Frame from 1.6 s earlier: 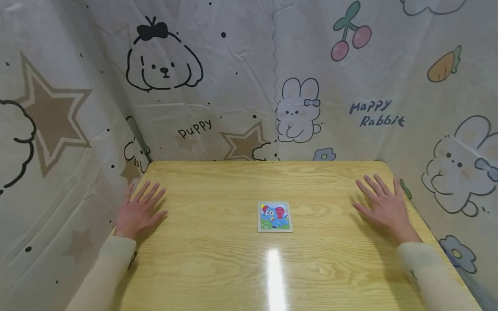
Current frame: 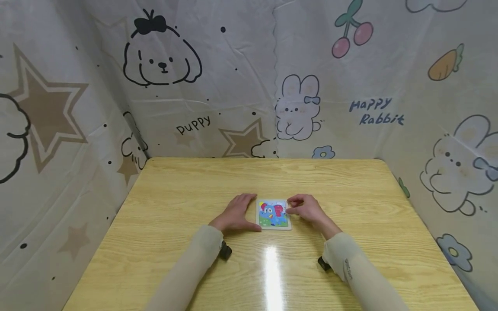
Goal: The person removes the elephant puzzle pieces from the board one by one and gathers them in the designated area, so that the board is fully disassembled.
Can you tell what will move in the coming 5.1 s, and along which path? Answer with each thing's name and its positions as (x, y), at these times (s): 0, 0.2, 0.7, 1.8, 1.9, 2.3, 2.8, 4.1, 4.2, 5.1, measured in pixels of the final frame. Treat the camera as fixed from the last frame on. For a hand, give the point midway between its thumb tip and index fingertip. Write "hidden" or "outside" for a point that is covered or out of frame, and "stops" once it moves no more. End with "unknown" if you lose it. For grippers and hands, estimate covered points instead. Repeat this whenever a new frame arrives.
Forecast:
left hand: (259, 209) (260, 210) (261, 211) (262, 210) (263, 210) (269, 216) (270, 217) unknown

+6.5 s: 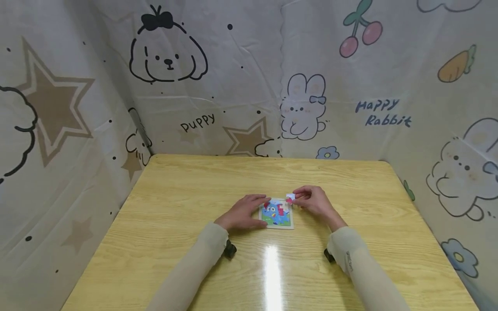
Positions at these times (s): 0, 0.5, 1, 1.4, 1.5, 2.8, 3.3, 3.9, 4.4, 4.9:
pale blue and pink puzzle piece: (290, 198) (300, 193) (308, 189) (306, 190) stops
right hand: (292, 196) (301, 192) (308, 188) (306, 189) (306, 189) (305, 191) (297, 198) (287, 210) stops

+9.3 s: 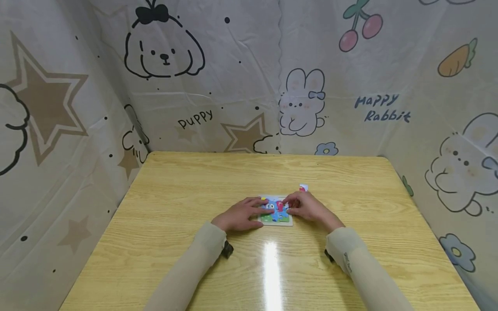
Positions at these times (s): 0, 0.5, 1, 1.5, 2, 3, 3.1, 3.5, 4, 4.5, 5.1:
left hand: (268, 216) (268, 216) (277, 222) stops

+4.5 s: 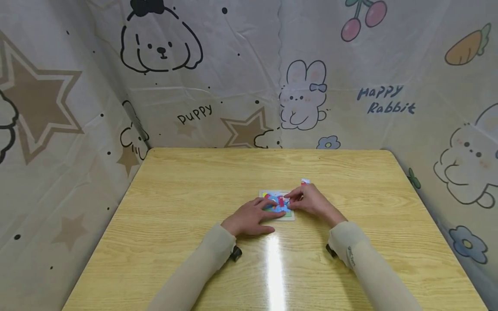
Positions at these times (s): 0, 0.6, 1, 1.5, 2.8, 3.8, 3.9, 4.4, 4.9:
pink and blue puzzle piece: (284, 203) (284, 202) (285, 200) (285, 199) (296, 194) (324, 182) stops
left hand: (279, 219) (279, 218) (279, 218) (279, 218) (273, 207) (265, 204) (265, 204) unknown
right hand: (285, 201) (285, 200) (287, 200) (287, 199) (298, 193) (324, 182) stops

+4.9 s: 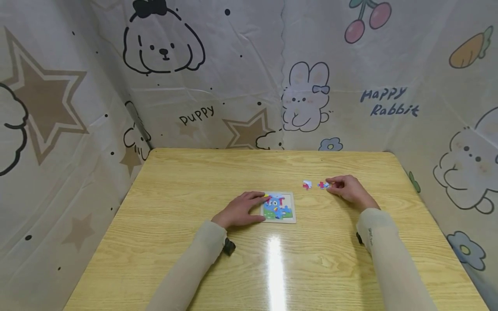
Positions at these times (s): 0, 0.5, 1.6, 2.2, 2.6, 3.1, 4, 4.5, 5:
blue and green puzzle piece: (287, 214) (287, 214) (287, 214) (287, 212) (287, 212) (287, 212) (303, 201) (326, 192) (340, 188)
right hand: (324, 184) (319, 186) (286, 209) (285, 210) (286, 210) (285, 210) (302, 201) (324, 192) (337, 188)

